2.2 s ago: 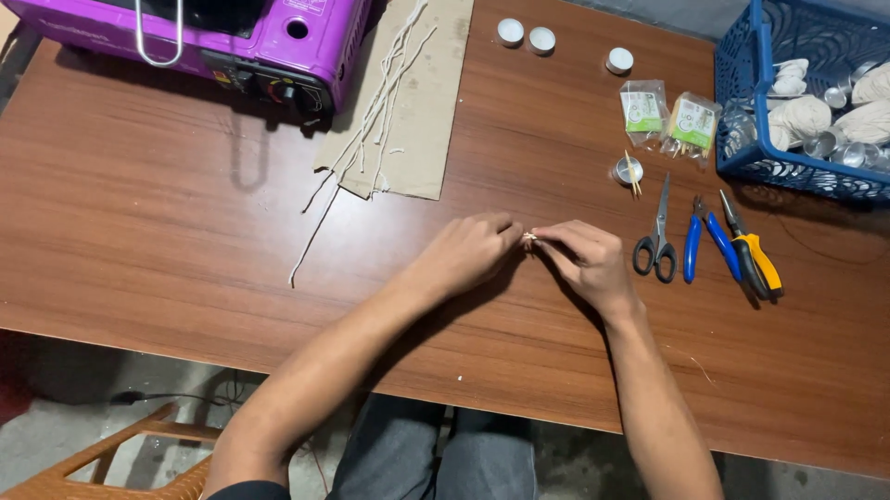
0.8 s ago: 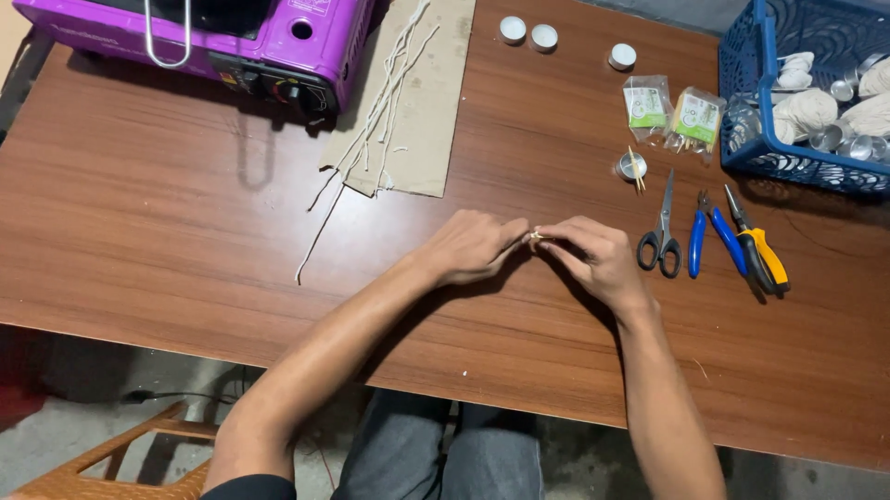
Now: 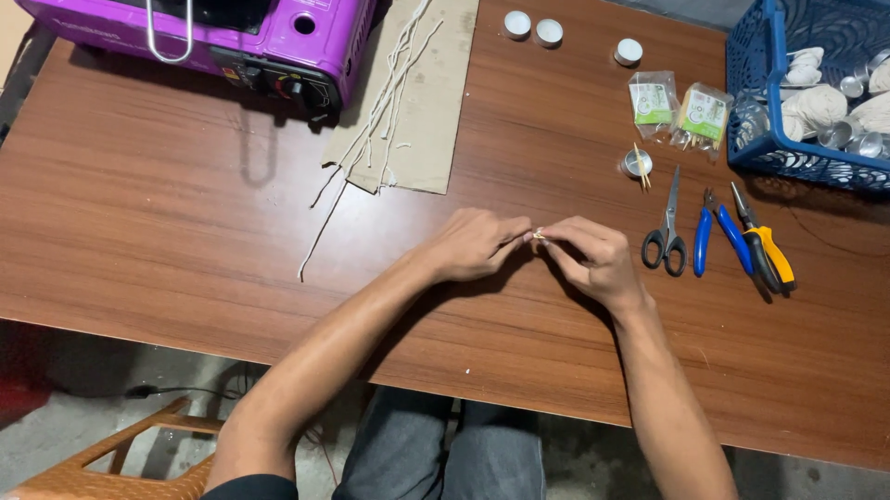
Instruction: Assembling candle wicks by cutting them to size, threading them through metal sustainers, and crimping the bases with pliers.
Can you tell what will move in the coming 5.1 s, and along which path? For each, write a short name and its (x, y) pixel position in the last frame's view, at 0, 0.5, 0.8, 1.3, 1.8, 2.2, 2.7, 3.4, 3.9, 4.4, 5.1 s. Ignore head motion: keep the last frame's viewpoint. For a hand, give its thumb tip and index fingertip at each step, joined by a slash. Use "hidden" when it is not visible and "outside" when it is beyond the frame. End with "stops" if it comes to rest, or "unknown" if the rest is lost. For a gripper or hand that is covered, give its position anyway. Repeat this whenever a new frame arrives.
pair of wooden toothpicks: (538, 236) (537, 234) (538, 234) (537, 236) (540, 243) (541, 271) (544, 240) (541, 221) stops
blue-handled wire cutters: (716, 226) (716, 226) (716, 226) (716, 226) (716, 226) (716, 226) (716, 226) (716, 226) (716, 226) (713, 222) (596, 309)
left hand: (521, 240)/(520, 241) (519, 239)/(523, 240) (523, 240)/(521, 241) (522, 240)/(525, 240) (519, 248)/(517, 251) (520, 272)/(510, 276) (530, 247)/(524, 252) (524, 222)/(514, 242) (529, 226)/(506, 246) (527, 222)/(505, 244) (526, 229)/(514, 244)
right hand: (542, 240)/(537, 235) (540, 238)/(533, 233) (539, 239)/(534, 235) (538, 239)/(535, 236) (545, 245)/(538, 238) (545, 264)/(541, 259) (548, 251)/(552, 247) (548, 249)/(546, 243) (725, 227)/(736, 223) (696, 234)/(710, 227) (622, 280)/(592, 288)

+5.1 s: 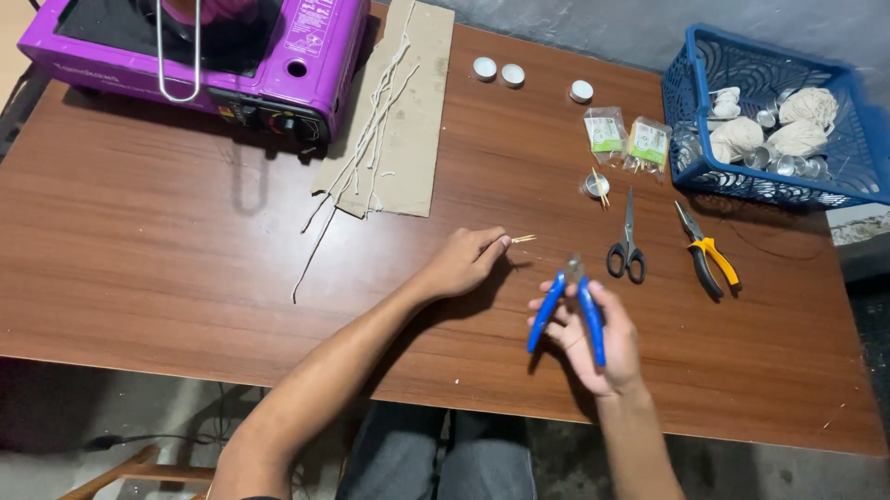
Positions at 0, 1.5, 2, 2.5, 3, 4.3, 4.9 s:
blue-handled wire cutters: (572, 301) (525, 286) stops
right hand: (592, 285)/(566, 293) (525, 251)/(527, 293) (519, 249)/(521, 288) (516, 249)/(518, 286) (519, 252)/(522, 291) (507, 269)/(507, 273) (519, 255)/(497, 279)

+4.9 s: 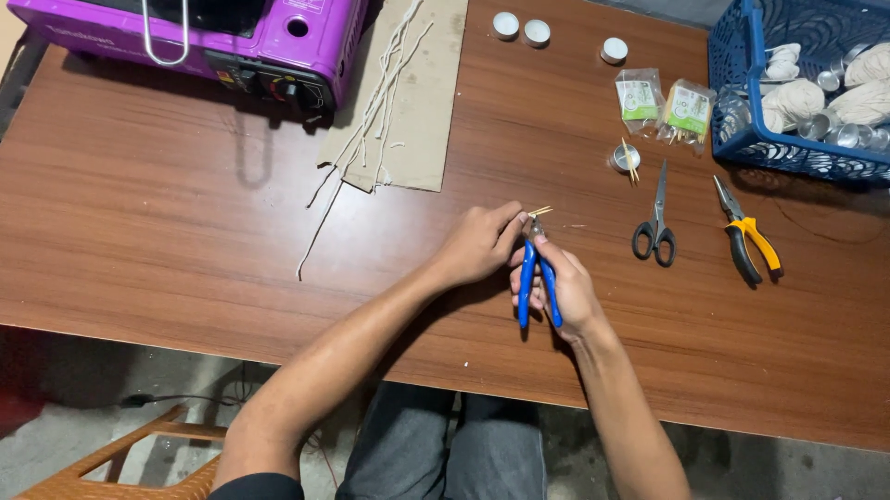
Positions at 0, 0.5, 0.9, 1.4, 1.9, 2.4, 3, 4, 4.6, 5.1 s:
pair of wooden toothpicks: (537, 212) (536, 208) (527, 198) (523, 194) (530, 203) (535, 227) stops
blue-handled wire cutters: (537, 269) (537, 267) (555, 253) (652, 263) (706, 226) (696, 225) (700, 239) stops
left hand: (524, 218)/(517, 233) (525, 217)/(518, 231) (516, 206)/(510, 223) (508, 201)/(499, 222) (517, 203)/(498, 230) (523, 224)/(500, 245) stops
right hand: (537, 235)/(513, 260) (536, 228)/(516, 260) (556, 218)/(531, 242) (641, 246)/(619, 229) (686, 228)/(723, 217) (688, 220)/(714, 213) (541, 237)/(536, 233) (537, 235)/(539, 234) (538, 237)/(538, 230) (555, 240)/(563, 216)

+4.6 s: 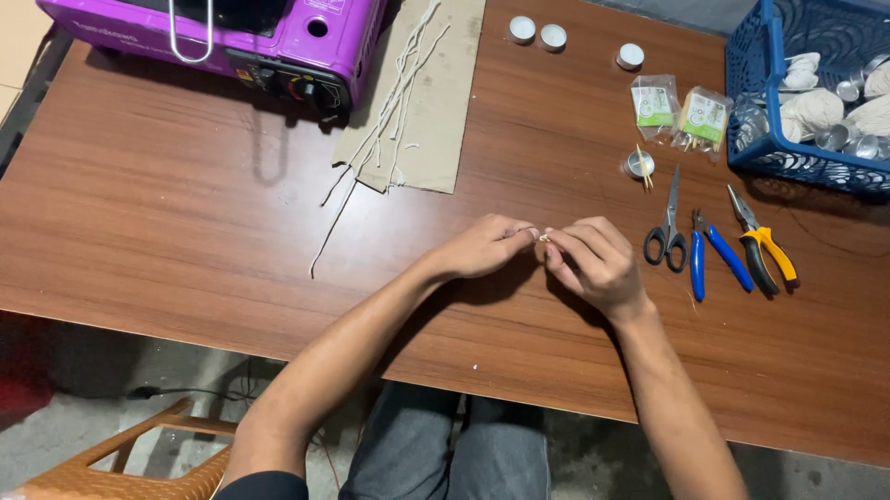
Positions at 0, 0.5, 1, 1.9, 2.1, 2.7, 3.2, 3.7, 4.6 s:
yellow and black needle-nose pliers: (756, 237) (756, 237) (756, 239) (621, 259) (601, 265) (593, 265) stops
left hand: (538, 233)/(515, 255) (533, 232)/(515, 251) (535, 234)/(510, 252) (510, 227)/(501, 244) (513, 233)/(505, 250) (516, 240)/(501, 255) stops
right hand: (548, 242)/(549, 235) (566, 246)/(574, 222) (744, 245)/(765, 251) (608, 282)/(629, 279) (588, 282)/(614, 279) (578, 281)/(606, 285) stops

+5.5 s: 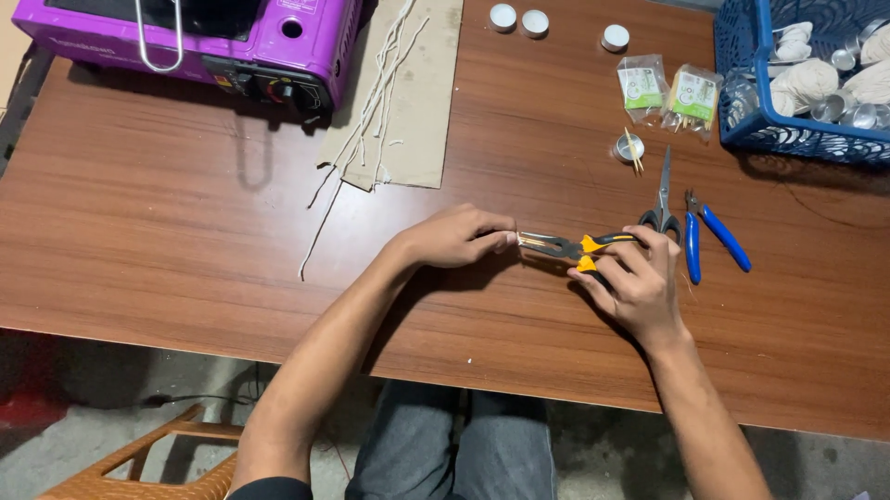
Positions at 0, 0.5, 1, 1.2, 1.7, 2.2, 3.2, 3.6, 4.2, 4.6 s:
pair of wooden toothpicks: (527, 240) (526, 241) (526, 242) (526, 242) (518, 175) (506, 165) (523, 180) (525, 181) (528, 191) (525, 199)
yellow and black needle-nose pliers: (587, 253) (586, 253) (585, 255) (585, 254) (592, 232) (568, 211) (550, 225) (548, 226) (545, 242) (545, 248)
left hand: (505, 237)/(505, 251) (505, 238)/(506, 251) (504, 238)/(509, 249) (506, 237)/(506, 251) (502, 182)/(504, 207) (491, 176)/(497, 201) (506, 189)/(511, 211) (509, 190)/(510, 212) (514, 199)/(506, 223) (516, 198)/(506, 223)
right hand: (572, 268)/(599, 273) (572, 270)/(598, 274) (572, 272)/(599, 276) (571, 272)/(599, 274) (584, 255)/(600, 266) (568, 227)/(537, 228) (552, 238)/(532, 246) (554, 239)/(542, 265) (535, 265)/(532, 265) (539, 280)/(528, 270)

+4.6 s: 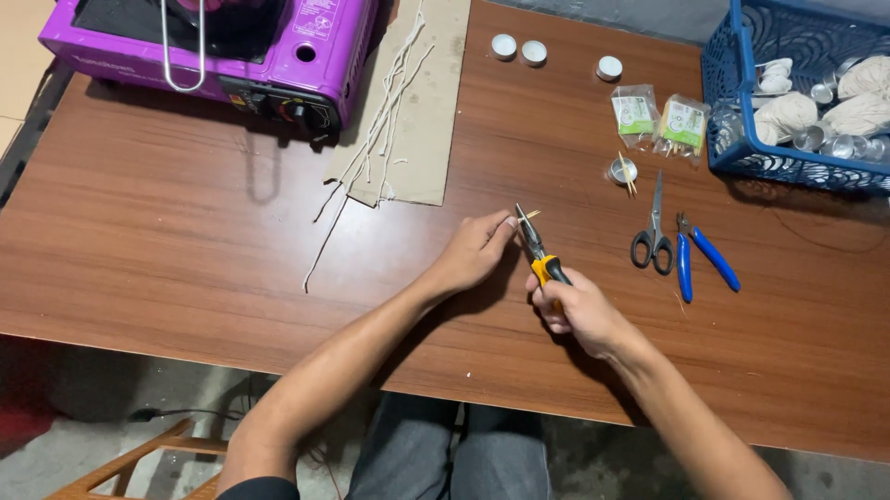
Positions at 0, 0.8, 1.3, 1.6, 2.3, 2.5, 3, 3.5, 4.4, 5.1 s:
yellow and black needle-nose pliers: (544, 265) (543, 262) (546, 263) (544, 263) (542, 262) (549, 259) (685, 240) (689, 231) stops
left hand: (516, 218)/(507, 240) (519, 221)/(509, 243) (516, 223)/(505, 243) (519, 228)/(506, 249) (519, 227)/(505, 247) (516, 227)/(503, 248) (516, 222)/(491, 244) (512, 227)/(499, 250) (510, 226)/(499, 251) (512, 221)/(490, 245)
right hand: (538, 297)/(527, 287) (547, 303)/(525, 275) (544, 299)/(531, 283) (552, 304)/(527, 272) (540, 296)/(529, 281) (553, 297)/(529, 271) (678, 253)/(681, 236) (676, 248)/(697, 228) (710, 182)/(714, 178) (826, 118)/(824, 132)

